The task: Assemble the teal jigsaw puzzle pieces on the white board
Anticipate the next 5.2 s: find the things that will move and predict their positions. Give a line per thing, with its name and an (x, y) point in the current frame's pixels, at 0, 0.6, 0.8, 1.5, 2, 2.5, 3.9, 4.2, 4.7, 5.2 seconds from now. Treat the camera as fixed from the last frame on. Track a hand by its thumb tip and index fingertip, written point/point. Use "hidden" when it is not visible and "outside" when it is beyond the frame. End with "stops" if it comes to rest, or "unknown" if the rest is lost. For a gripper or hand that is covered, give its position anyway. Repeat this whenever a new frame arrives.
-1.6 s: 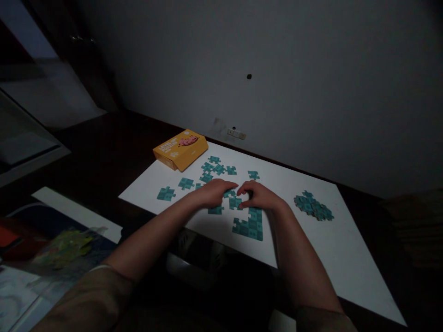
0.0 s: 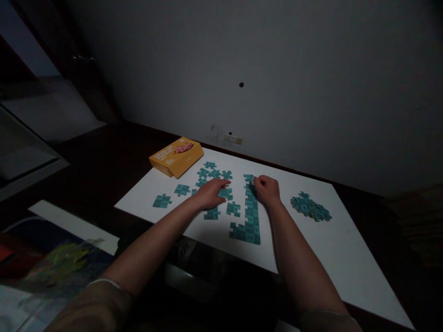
teal jigsaw puzzle piece: (226, 194) (202, 177) (191, 178) (189, 178) (189, 178) (190, 174) (220, 228) (221, 228) (222, 228) (224, 226)
left hand: (224, 200)/(231, 184) (207, 180)/(202, 183) (190, 174)/(190, 181) (183, 176)/(187, 178) (183, 175)/(186, 181) (186, 176)/(185, 179) (211, 235)/(210, 241) (212, 237)/(209, 237) (219, 235)/(225, 222) (221, 233)/(226, 221)

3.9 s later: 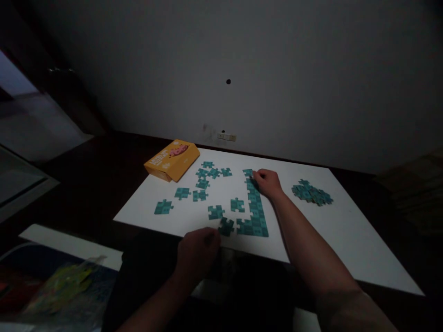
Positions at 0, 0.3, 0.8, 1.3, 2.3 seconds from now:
teal jigsaw puzzle piece: (226, 226) (227, 227) (227, 226) (229, 224) (236, 224)
left hand: (218, 235)/(218, 241) (219, 236)/(216, 238) (226, 234)/(230, 220) (227, 231)/(231, 218) (235, 228)/(237, 223)

